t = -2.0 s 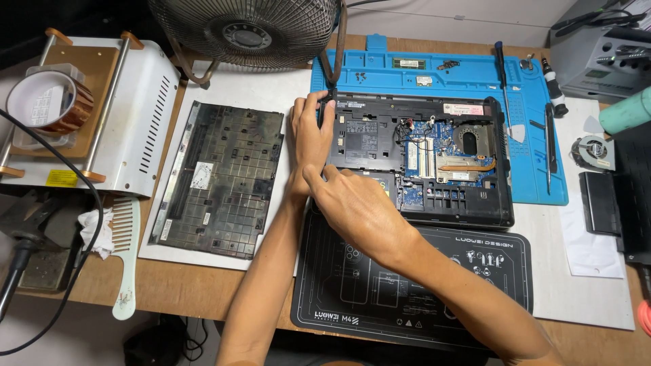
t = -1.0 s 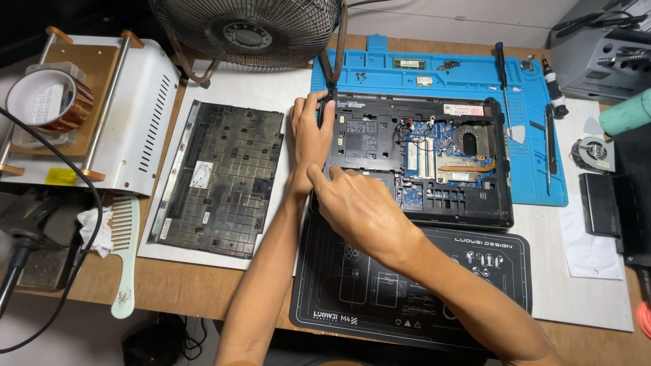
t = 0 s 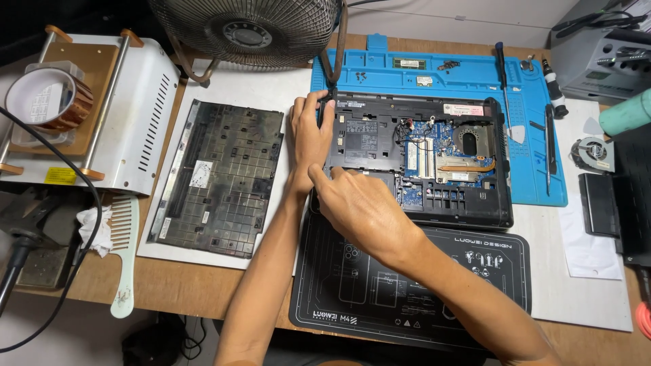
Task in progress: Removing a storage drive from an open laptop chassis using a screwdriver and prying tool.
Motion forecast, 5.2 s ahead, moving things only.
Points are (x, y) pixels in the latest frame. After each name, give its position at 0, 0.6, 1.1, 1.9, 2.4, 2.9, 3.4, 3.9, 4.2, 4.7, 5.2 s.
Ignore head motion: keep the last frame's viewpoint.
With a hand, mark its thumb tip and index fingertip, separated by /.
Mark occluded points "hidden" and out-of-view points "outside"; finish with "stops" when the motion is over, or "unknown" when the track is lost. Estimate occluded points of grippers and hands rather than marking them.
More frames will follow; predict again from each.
slim black precision screwdriver: hidden hidden hidden hidden (329, 191) (329, 190) (357, 150) (379, 108) stops
left hand: (332, 102)/(329, 93) (332, 102)/(329, 92) (332, 102)/(328, 92) (333, 102)/(329, 93) (332, 102)/(328, 93) (333, 102)/(329, 93) (332, 102)/(334, 94) (359, 119)/(362, 104) (360, 119)/(363, 108) (359, 118)/(361, 116) (348, 115)/(357, 114)
right hand: (331, 196)/(323, 184) (325, 200)/(321, 184) (334, 201)/(324, 186) (341, 202)/(325, 183) (337, 203)/(327, 181) (339, 204)/(326, 183) (366, 163)/(351, 142) (378, 118)/(378, 105) stops

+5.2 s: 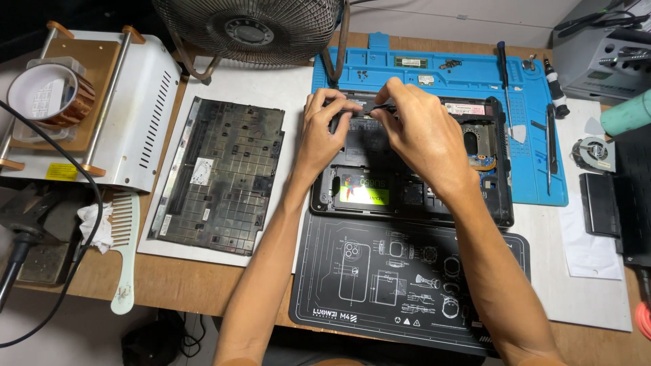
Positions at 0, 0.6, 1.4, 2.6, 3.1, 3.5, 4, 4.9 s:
slim black precision screwdriver: (380, 108) (346, 161) (341, 179) (342, 182) (384, 116) (387, 116) (396, 110) (468, 80)
left hand: (350, 113)/(359, 111) (335, 107)/(348, 106) (335, 108)/(349, 104) (334, 108)/(350, 105) (357, 119)/(364, 110) (368, 125)/(370, 120) (365, 121)/(366, 119) (372, 89)/(371, 87)
right hand: (379, 116)/(378, 105) (355, 177)/(338, 159) (338, 193)/(343, 182) (338, 193)/(346, 185) (374, 122)/(388, 114) (373, 121)/(386, 113) (380, 114)/(394, 109) (445, 78)/(459, 81)

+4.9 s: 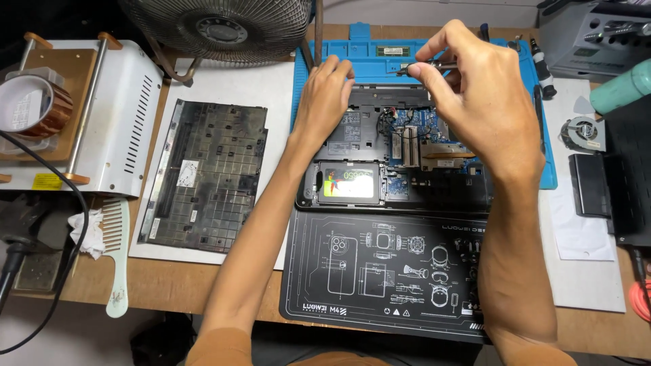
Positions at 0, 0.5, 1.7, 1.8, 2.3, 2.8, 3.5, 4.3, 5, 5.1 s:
slim black precision screwdriver: (435, 66) (438, 64) (355, 125) (346, 134) (334, 151) (332, 157) (323, 152) (309, 151) stops
left hand: (352, 81)/(350, 79) (331, 74)/(346, 73) (305, 92)/(314, 84) (306, 93)/(315, 84) (307, 94)/(315, 86) (307, 94)/(315, 86) (308, 93)/(316, 85) stops
right hand: (412, 65)/(426, 67) (415, 65)/(425, 66) (336, 138)/(351, 123) (333, 150)/(340, 139) (322, 163)/(336, 154) (320, 169)/(333, 159) (315, 160)/(328, 151) (313, 159)/(313, 152) (317, 153)/(319, 148) (315, 152)/(318, 148)

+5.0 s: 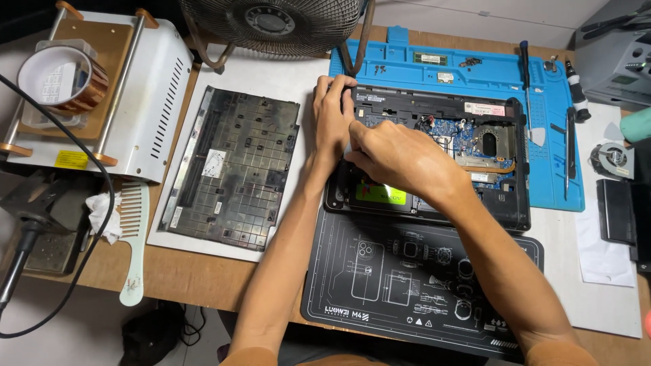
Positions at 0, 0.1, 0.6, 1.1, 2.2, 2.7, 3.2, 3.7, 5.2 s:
right hand: (360, 156)/(361, 152) (358, 156)/(360, 152) (358, 163)/(353, 146) (354, 158)/(350, 135) (352, 159)/(353, 147) (356, 165)/(351, 147) (354, 161)/(348, 121) stops

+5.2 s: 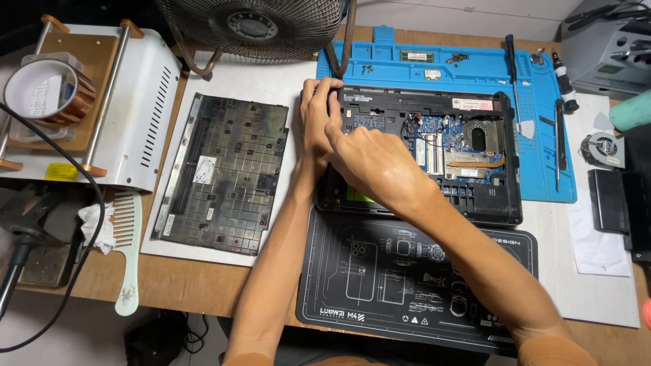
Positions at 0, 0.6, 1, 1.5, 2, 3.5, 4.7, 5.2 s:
slim black precision screwdriver: hidden hidden (336, 154) (337, 152) (339, 151) (405, 85) (466, 60) (462, 63)
left hand: (332, 94)/(342, 87) (334, 94)/(342, 87) (332, 94)/(341, 87) (333, 95)/(342, 86) (333, 95)/(341, 88) (361, 111)/(369, 102) (360, 75)/(373, 76) (357, 76)/(372, 66)
right hand: (342, 154)/(333, 118) (340, 158)/(333, 121) (348, 163)/(339, 131) (347, 162)/(339, 137) (347, 162)/(338, 132) (385, 97)/(393, 78) (439, 66)/(452, 54) (435, 72)/(447, 57)

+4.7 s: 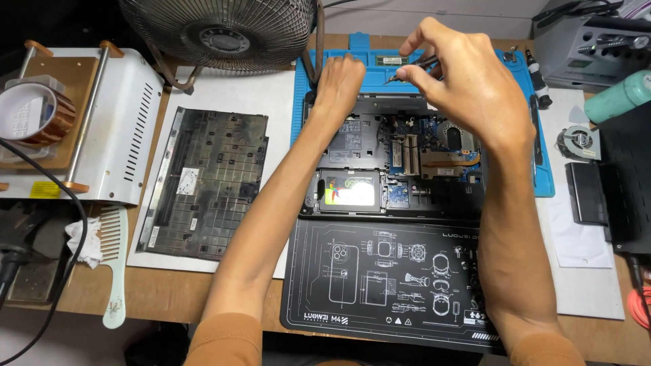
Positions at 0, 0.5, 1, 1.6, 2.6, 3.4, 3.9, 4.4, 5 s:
slim black precision screwdriver: (423, 64) (419, 67) (408, 77) (379, 138) (395, 183) (389, 189) (388, 193) (386, 197) hidden
left hand: (339, 82)/(351, 82) (336, 83)/(349, 73) (356, 96)/(357, 95) (355, 96)/(352, 103) stops
right hand: (398, 72)/(410, 60) (394, 78)/(405, 62) (385, 85)/(390, 72) (360, 154)/(365, 141) (389, 204)/(398, 196) (381, 200)/(402, 195) (389, 207)/(401, 206) (391, 212)/(383, 185) (396, 203)/(385, 176)

